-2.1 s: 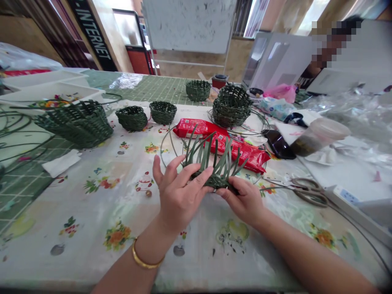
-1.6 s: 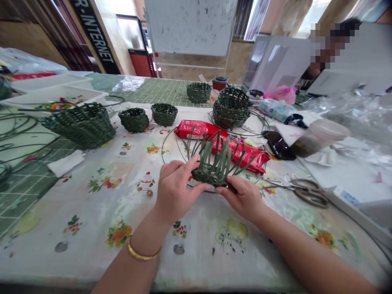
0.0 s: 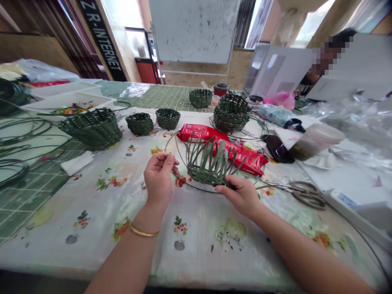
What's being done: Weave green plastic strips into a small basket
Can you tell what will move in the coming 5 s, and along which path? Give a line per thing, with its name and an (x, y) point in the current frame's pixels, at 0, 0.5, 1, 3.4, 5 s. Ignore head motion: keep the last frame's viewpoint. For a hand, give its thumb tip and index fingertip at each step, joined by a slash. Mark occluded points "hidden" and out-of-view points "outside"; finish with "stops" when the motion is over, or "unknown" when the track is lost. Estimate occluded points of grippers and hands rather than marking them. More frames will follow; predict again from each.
partly woven green basket with loose strips: (207, 170) (205, 168) (205, 168) (199, 187) (205, 176)
left hand: (174, 155)/(171, 158) (197, 172)/(191, 157) (188, 162)/(184, 160) (184, 177)/(202, 162) (194, 161)/(198, 161)
right hand: (216, 186)/(223, 192) (219, 185)/(223, 172) (217, 185)/(224, 191) (216, 206)/(226, 209) (211, 195)/(211, 199)

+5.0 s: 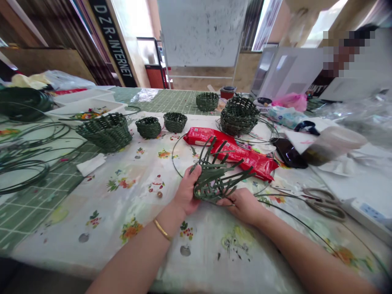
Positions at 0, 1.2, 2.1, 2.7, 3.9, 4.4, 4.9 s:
partly woven green basket with loose strips: (212, 180) (210, 163) (238, 186) (231, 186) (237, 188) (237, 188) (213, 161)
left hand: (201, 165)/(205, 165) (223, 184)/(222, 178) (218, 191)/(207, 198) (215, 184)/(209, 197) unknown
right hand: (218, 200)/(218, 203) (223, 191)/(219, 189) (261, 160)/(241, 161) (246, 170)/(233, 169) (264, 196)/(232, 175) (259, 181)/(231, 174) (231, 197)/(223, 167)

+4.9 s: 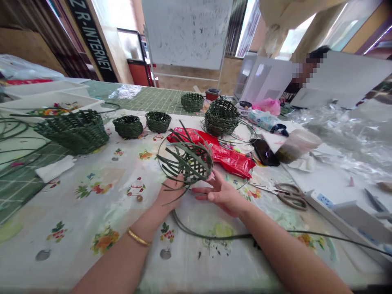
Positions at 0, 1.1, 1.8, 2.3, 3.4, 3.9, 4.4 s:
partly woven green basket with loose strips: (194, 162) (205, 162) (206, 164) (206, 165) (212, 167) (211, 167) (207, 172)
right hand: (210, 196)/(204, 167) (212, 186)/(209, 179) (211, 181)/(206, 184) (205, 189)/(201, 191) (207, 182)/(205, 191) (203, 185)/(204, 195) unknown

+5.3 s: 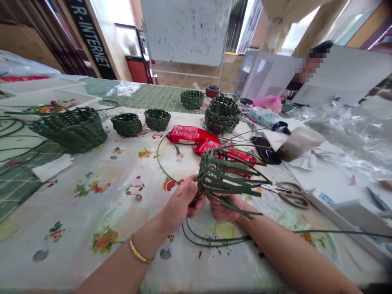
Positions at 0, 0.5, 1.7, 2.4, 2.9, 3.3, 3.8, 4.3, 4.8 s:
partly woven green basket with loose strips: (217, 173) (205, 171) (217, 190) (220, 190) (215, 190) (215, 187) (217, 194) (210, 190) (209, 191)
left hand: (198, 182)/(207, 184) (188, 171)/(191, 187) (208, 212)/(213, 183) (213, 207)/(215, 184) (211, 212)/(218, 187) (205, 203)/(210, 181) (198, 203)/(203, 182) (195, 191)/(199, 178) (197, 182)/(199, 183)
right hand: (213, 191)/(220, 203) (205, 181)/(199, 210) (231, 207)/(212, 184) (235, 214)/(214, 183) (232, 209)/(211, 188) (229, 208)/(215, 180) (236, 205)/(225, 177) (227, 188)/(216, 172) (233, 164)/(217, 170)

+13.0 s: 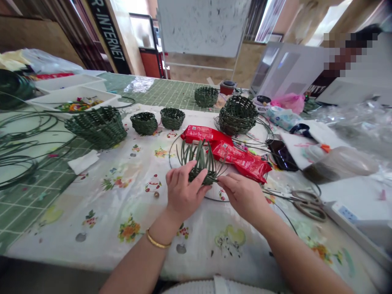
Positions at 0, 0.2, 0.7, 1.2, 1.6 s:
partly woven green basket with loose strips: (202, 171) (204, 171) (204, 181) (210, 187) (208, 184)
left hand: (208, 185)/(207, 170) (210, 185)/(203, 169) (215, 193)/(214, 183) (217, 204)/(213, 204) (215, 199)/(212, 202)
right hand: (220, 183)/(216, 183) (218, 188)/(215, 180) (218, 188)/(213, 189) (226, 201)/(231, 203) (231, 206)/(228, 200)

